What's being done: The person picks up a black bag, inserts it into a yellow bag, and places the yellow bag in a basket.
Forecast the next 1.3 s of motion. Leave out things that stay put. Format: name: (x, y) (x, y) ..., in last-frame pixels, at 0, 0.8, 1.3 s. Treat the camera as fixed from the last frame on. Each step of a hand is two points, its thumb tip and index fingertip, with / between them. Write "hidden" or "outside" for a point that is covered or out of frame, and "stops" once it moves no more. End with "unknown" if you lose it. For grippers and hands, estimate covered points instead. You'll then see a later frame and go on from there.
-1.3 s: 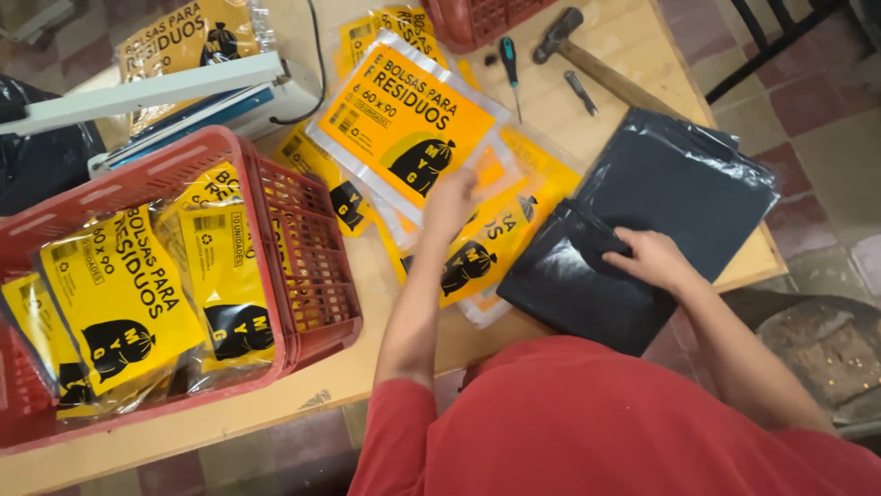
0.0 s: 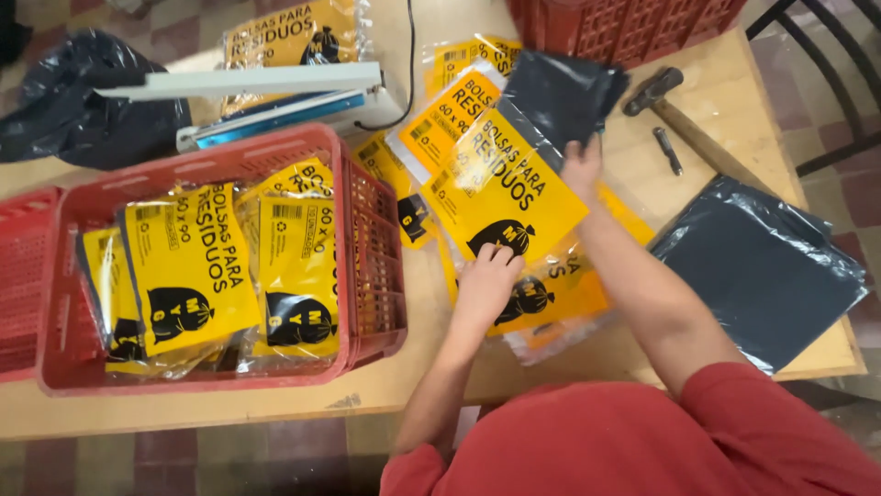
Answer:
folded black plastic bag: (557, 103) (616, 308) (612, 314)
yellow printed packaging bag: (501, 193) (492, 203) (481, 210)
left hand: (512, 273)/(513, 274) (536, 255)/(533, 257) (521, 259)/(514, 254)
right hand: (571, 137)/(592, 126) (663, 299)/(660, 297) (661, 307)/(657, 304)

